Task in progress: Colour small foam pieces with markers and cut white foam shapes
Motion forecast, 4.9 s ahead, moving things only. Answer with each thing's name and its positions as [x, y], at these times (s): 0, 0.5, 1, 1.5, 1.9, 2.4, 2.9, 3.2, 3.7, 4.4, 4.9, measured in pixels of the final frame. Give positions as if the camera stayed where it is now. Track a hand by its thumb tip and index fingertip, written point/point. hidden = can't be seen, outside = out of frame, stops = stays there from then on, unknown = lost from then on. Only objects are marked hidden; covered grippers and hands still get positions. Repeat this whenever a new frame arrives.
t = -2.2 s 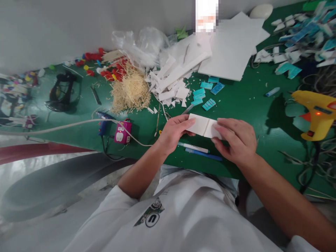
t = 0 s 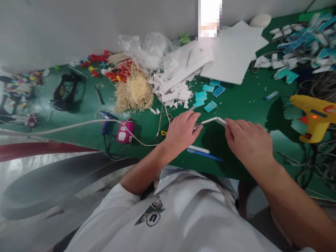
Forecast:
yellow utility knife: [181, 130] [184, 127] [201, 130] [204, 129] [205, 129] [205, 129] [207, 129] [211, 129] [213, 127] stops
long white foam strip: [226, 124] [230, 127] [224, 138] [223, 138] stops
left hand: [198, 126]/[197, 118] [177, 133]/[180, 127] [196, 137]/[200, 125] [199, 136]/[203, 125] [200, 136]/[204, 125] [201, 137]/[205, 125] [202, 138]/[205, 126] [202, 141]/[210, 126] [201, 143]/[213, 126] [199, 143]/[211, 127] [198, 142]/[211, 126]
right hand: [226, 126]/[224, 123] [230, 129]/[233, 120] [221, 129]/[226, 113] [220, 129]/[222, 114] [220, 129]/[222, 114] [220, 130]/[223, 112] [220, 129]/[222, 112] [220, 130]/[223, 112] stops

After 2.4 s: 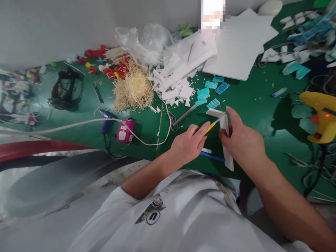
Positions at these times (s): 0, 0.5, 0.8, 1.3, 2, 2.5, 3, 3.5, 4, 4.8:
yellow utility knife: [208, 129] [210, 129] [215, 128] [216, 127] [216, 126] [216, 125] [216, 125] [216, 125] [211, 126] [202, 128]
long white foam strip: [226, 138] [226, 138] [225, 139] [225, 139] [225, 139] [225, 139] [225, 139] [226, 139] [227, 139] [234, 133]
left hand: [204, 137]/[208, 124] [204, 137]/[207, 125] [204, 141]/[213, 125] [203, 143]/[216, 125] [201, 143]/[214, 126] [200, 142]/[214, 125] [200, 142]/[215, 125] [201, 140]/[215, 123] [199, 141]/[216, 125] [202, 134]/[204, 118]
right hand: [223, 129]/[227, 110] [224, 129]/[226, 110] [223, 129]/[227, 110] [223, 130]/[227, 109] [223, 130]/[228, 109] [223, 130]/[229, 108] [223, 129]/[228, 108] [223, 130]/[228, 108] [224, 127]/[229, 108] [232, 121]/[236, 105]

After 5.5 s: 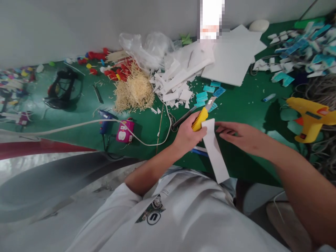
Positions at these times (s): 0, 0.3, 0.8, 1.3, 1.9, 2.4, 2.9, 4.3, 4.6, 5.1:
yellow utility knife: [201, 118] [194, 114] [195, 121] [205, 136] [205, 132] stops
long white foam strip: [214, 150] [212, 137] [235, 132] [236, 129] [237, 131] stops
left hand: [205, 127]/[203, 113] [201, 123]/[198, 110] [203, 129]/[198, 110] [197, 149]/[205, 134] [197, 146]/[204, 131] [197, 146]/[206, 132] [196, 147]/[204, 131] stops
right hand: [218, 134]/[212, 127] [212, 144]/[218, 123] [227, 134]/[219, 131] [224, 130]/[219, 129] [225, 128]/[219, 120] [224, 128]/[218, 121] [223, 129]/[218, 122] [216, 125]/[216, 125] [216, 124]/[214, 126] [215, 124]/[213, 126]

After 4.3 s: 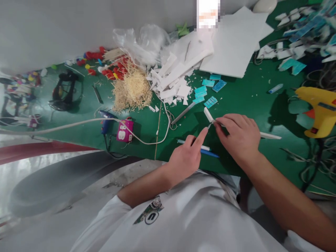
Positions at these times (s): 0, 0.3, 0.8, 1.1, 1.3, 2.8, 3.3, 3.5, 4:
right hand: [216, 122]/[215, 122] [215, 121]/[214, 122] [214, 120]/[213, 123] [214, 120]/[212, 123] [215, 120]/[213, 123] [219, 121]/[218, 110] [217, 122]/[216, 123] stops

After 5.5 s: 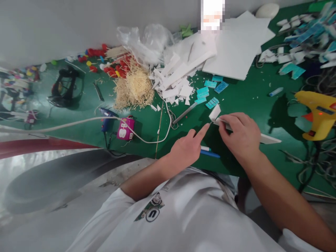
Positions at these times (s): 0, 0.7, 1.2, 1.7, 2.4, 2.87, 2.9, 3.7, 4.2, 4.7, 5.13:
yellow utility knife: [209, 125] [210, 127] [202, 123] [205, 128] [215, 123] [215, 124] [215, 124] [220, 123] [216, 128] [209, 133] [197, 132]
long white foam strip: [243, 131] [245, 134] [247, 126] [236, 128] [230, 126] [229, 127] [229, 127] [230, 127] [230, 128] [229, 128] [232, 125]
small white foam square: hidden [210, 119] [203, 114] [201, 110] stops
left hand: [194, 141]/[204, 125] [195, 142]/[207, 127] [190, 139]/[200, 123] [198, 138]/[204, 121] [203, 138]/[214, 125] [203, 140]/[213, 126] [203, 140]/[214, 126] [205, 143]/[215, 125] [201, 146]/[212, 129] [196, 151]/[206, 134] [182, 141]/[193, 128]
right hand: [221, 120]/[219, 120] [221, 122]/[219, 121] [233, 119]/[232, 113] [227, 130]/[230, 121] [222, 128]/[224, 120] [222, 127]/[224, 120] [222, 127]/[224, 120] [222, 127]/[222, 121] [221, 127]/[222, 120] [221, 127]/[222, 121] [224, 126]/[229, 117]

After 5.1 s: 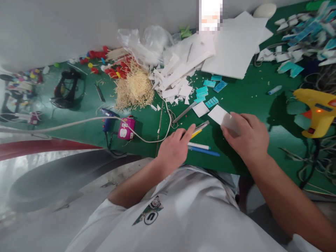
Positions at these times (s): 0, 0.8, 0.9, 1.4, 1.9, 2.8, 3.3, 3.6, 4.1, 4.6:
yellow utility knife: [196, 131] [181, 130] [181, 130] [181, 130] [181, 130] [181, 130] [190, 130] [194, 128] [201, 127] [217, 121]
long white foam strip: [231, 123] [225, 129] [226, 128] [231, 130] [229, 130] [222, 132] [238, 120] [241, 118] [231, 126] [229, 126]
left hand: [182, 140]/[192, 127] [217, 122]/[207, 127] [218, 121]/[209, 126] [221, 136]/[221, 117] [228, 139]/[224, 121] [220, 139]/[221, 124] [205, 131]/[203, 120] [189, 135]/[192, 127] [198, 132]/[203, 119] [210, 131]/[216, 117]
right hand: [223, 125]/[228, 116] [219, 133]/[222, 121] [220, 134]/[224, 121] [229, 139]/[232, 119] [224, 140]/[223, 120] [223, 142]/[222, 123] [231, 123]/[232, 109] [241, 116]/[237, 113] [230, 122]/[229, 122] [228, 124]/[228, 116]

